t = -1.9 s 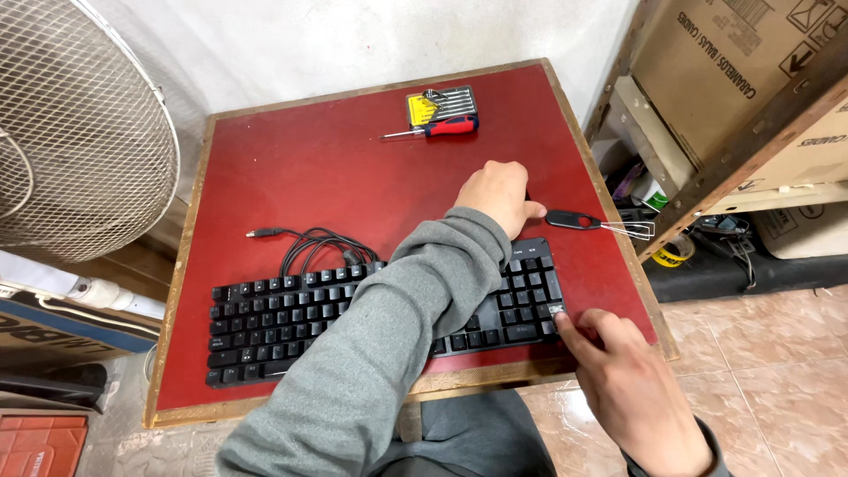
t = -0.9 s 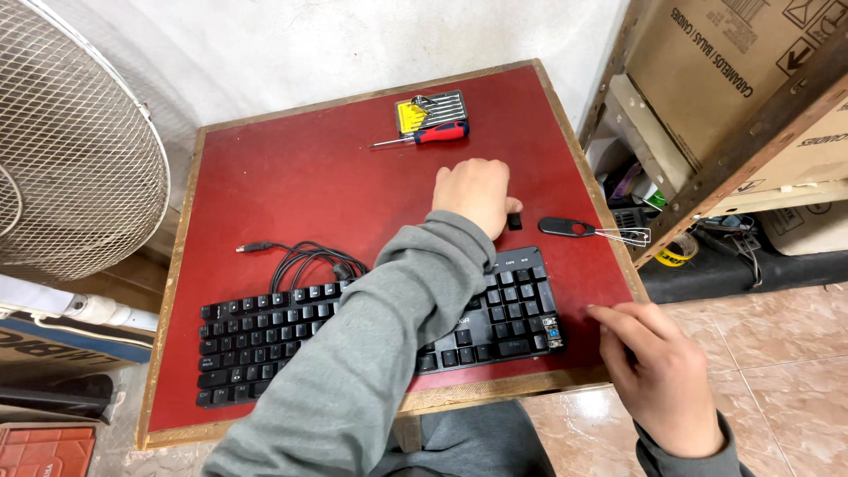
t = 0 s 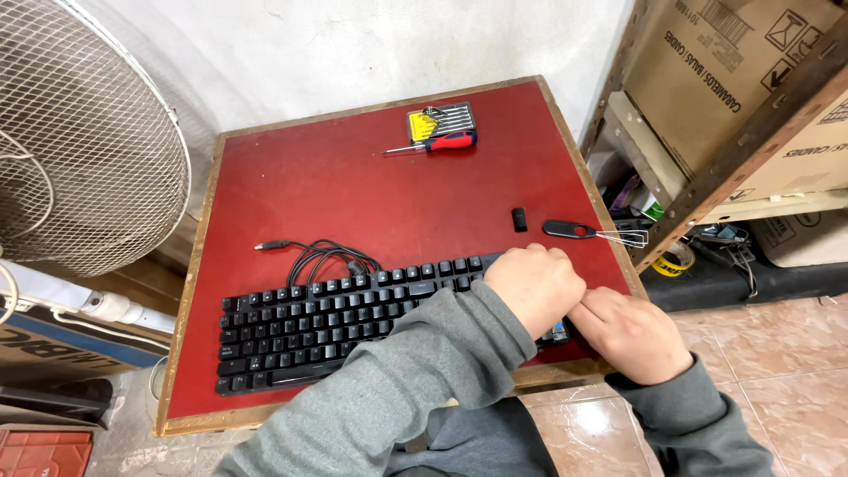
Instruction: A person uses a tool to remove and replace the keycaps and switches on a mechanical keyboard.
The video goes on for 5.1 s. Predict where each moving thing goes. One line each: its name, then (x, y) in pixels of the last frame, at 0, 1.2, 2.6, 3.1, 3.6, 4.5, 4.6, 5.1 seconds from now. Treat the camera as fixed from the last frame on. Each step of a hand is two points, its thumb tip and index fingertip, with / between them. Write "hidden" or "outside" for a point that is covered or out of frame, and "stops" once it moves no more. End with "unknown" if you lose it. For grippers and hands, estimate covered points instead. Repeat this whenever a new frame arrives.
long black keycap: hidden hidden hidden (558, 284) (563, 276) (561, 315) (560, 322) (550, 327)
left hand: (549, 289)/(549, 289) (548, 298)/(550, 290) (551, 309)/(533, 300) (561, 302)/(540, 283) (568, 299)/(565, 256) (563, 337)/(574, 297) (563, 343)/(571, 304) (553, 350)/(554, 314)
right hand: (582, 311)/(584, 317) (571, 304)/(566, 298) (544, 291)/(543, 290) (572, 278)/(548, 272) (571, 267)/(551, 277) (567, 310)/(555, 313) (566, 318)/(551, 322) (576, 328)/(567, 332)

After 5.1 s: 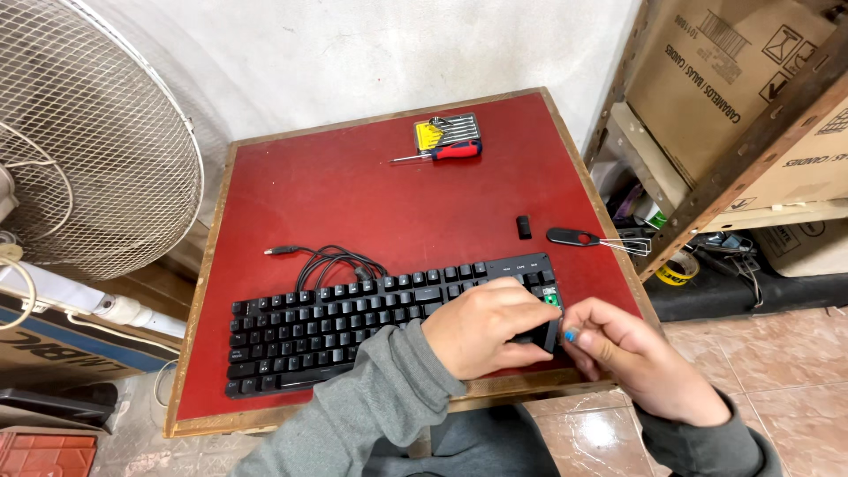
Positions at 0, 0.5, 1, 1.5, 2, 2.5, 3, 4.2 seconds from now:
long black keycap: (551, 334) (528, 296) (523, 295) (517, 292) (516, 293) (517, 293) (515, 293) (506, 293)
blue keyboard switch: (570, 335) (568, 296) (569, 294) (561, 294) (553, 298) stops
left hand: (554, 357)/(555, 321) (531, 318)/(530, 276) (525, 315)/(523, 275) (519, 311)/(519, 271) (517, 311)/(518, 270) (520, 312)/(518, 270) (517, 313)/(516, 271) (511, 312)/(516, 271)
right hand: (577, 336)/(568, 339) (574, 292)/(559, 286) (567, 305)/(571, 287) (563, 297)/(561, 284) (558, 295)/(559, 290) (555, 295)/(556, 294) (554, 295)/(553, 293) (569, 289)/(566, 282)

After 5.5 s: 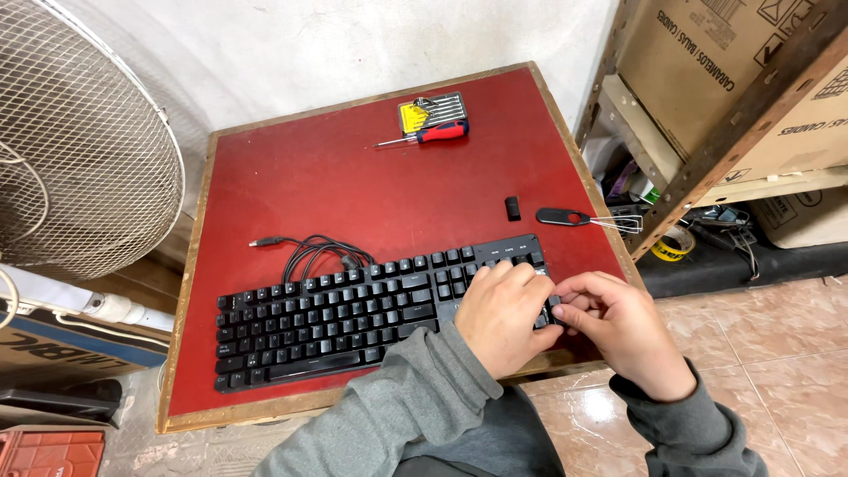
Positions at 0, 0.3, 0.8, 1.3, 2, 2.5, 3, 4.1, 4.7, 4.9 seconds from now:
long black keycap: (513, 208) (513, 208) (513, 208) (513, 208) (513, 208) (513, 202) (532, 198) (573, 300) stops
left hand: (557, 323)/(541, 300) (553, 325)/(539, 299) (530, 357)/(515, 259) (526, 356)/(519, 265) (524, 356)/(522, 266) (525, 354)/(523, 266) (524, 355)/(522, 265) (564, 336)/(549, 296) (562, 334)/(547, 302) (571, 329)/(549, 303)
right hand: (555, 313)/(552, 298) (553, 316)/(550, 299) (555, 312)/(579, 308) (562, 289)/(577, 320) (551, 215)/(555, 208) (517, 209)/(513, 206) (533, 210)/(526, 195) (581, 314)/(566, 287) stops

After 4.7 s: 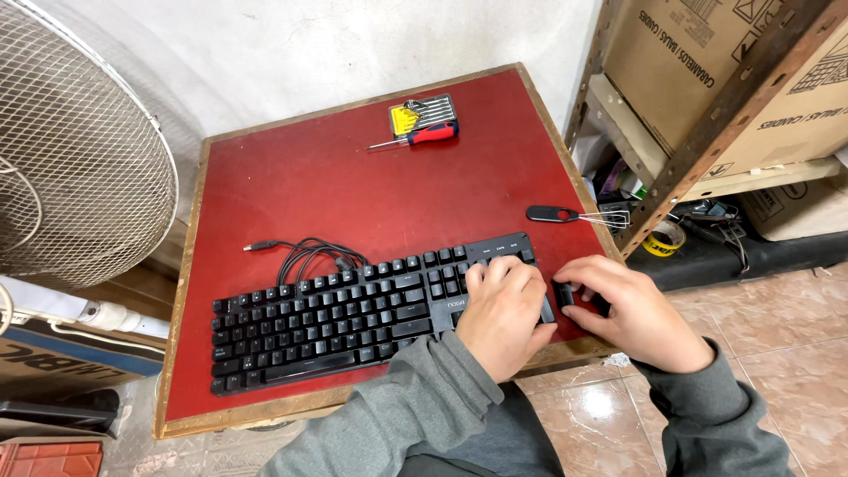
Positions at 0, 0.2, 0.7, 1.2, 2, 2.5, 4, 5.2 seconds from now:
long black keycap: (547, 309) (549, 307) (513, 261) (517, 263) (536, 271) (549, 275) (564, 272) (571, 276)
long black keycap: (563, 294) (561, 296) (545, 311) (546, 311) (548, 311) (548, 311) hidden hidden
left hand: (553, 328)/(538, 296) (561, 322)/(539, 297) (520, 282)/(509, 244) (529, 282)/(514, 250) (543, 298)/(535, 258) (535, 285)/(532, 258) (556, 334)/(539, 306) (548, 332)/(541, 303)
right hand: (570, 308)/(556, 282) (567, 309)/(554, 286) (550, 326)/(538, 299) (550, 327)/(551, 317) (545, 277)/(544, 269) (562, 281)/(551, 271) (575, 275)/(565, 271) (582, 280)/(574, 275)

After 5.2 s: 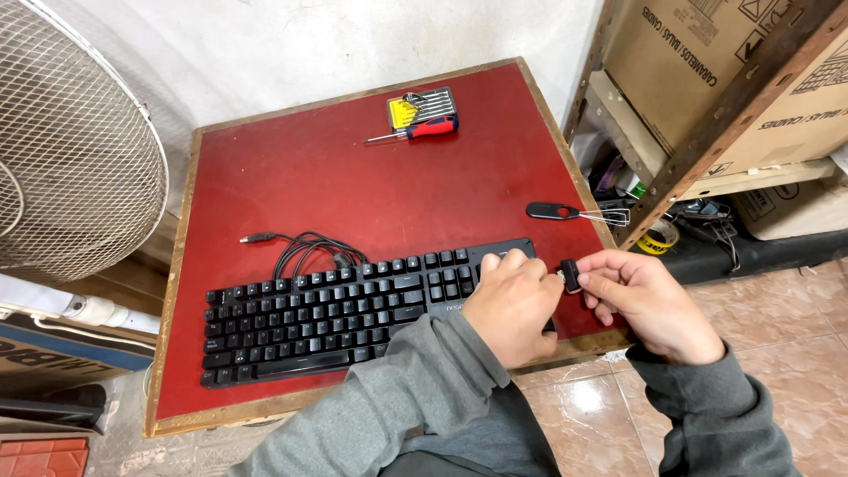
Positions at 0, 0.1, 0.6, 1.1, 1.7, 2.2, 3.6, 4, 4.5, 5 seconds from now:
black wire keycap puller: (570, 212) (570, 212) (570, 212) (570, 212) (570, 212) (570, 212) (570, 212) (570, 212) (518, 234) (466, 353)
long black keycap: (570, 276) (570, 276) (571, 275) (565, 275) (560, 270) (557, 268) (515, 213) stops
left hand: (547, 331)/(540, 303) (541, 327)/(540, 306) (546, 326)/(540, 313) (555, 308)/(551, 319) (559, 306)/(556, 317) (547, 325)/(556, 314) (546, 350)/(547, 313) (519, 348)/(511, 284) (506, 356)/(481, 305) (519, 357)/(498, 320)
right hand: (581, 279)/(573, 274) (581, 280)/(573, 275) (583, 280)/(575, 276) (577, 279)/(568, 274) (573, 274)/(562, 269) (570, 274)/(561, 268) (528, 217)/(524, 205) (535, 210)/(537, 195) (593, 231)/(601, 216) (607, 309)/(603, 303)

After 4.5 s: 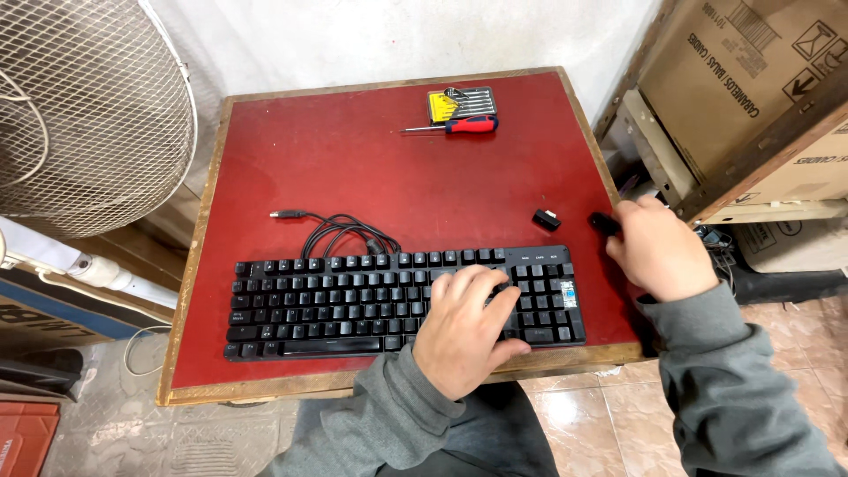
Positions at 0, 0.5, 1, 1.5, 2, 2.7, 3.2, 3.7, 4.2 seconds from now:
black wire keycap puller: (607, 225) (657, 315) (703, 341) (735, 325) (688, 316) (702, 324) (742, 291) (800, 267) hidden
long black keycap: (576, 325) (576, 325) (576, 325) (576, 325) (576, 325) (587, 318) (576, 316) (547, 300) (542, 300)
left hand: (528, 352)/(511, 299) (540, 355)/(525, 316) (561, 363)/(547, 327) (561, 361)/(552, 318) (578, 356)/(558, 308) (581, 347)/(568, 285) (609, 330)/(573, 295) (564, 305)/(571, 269) (565, 324)/(553, 290)
right hand: (616, 240)/(625, 227) (637, 315)/(632, 309) (628, 344)/(628, 337) (609, 314)/(602, 306) (613, 320)/(608, 314) (658, 325)/(651, 333) (674, 309)/(668, 297) (658, 245)/(664, 264) (642, 233)/(643, 256)

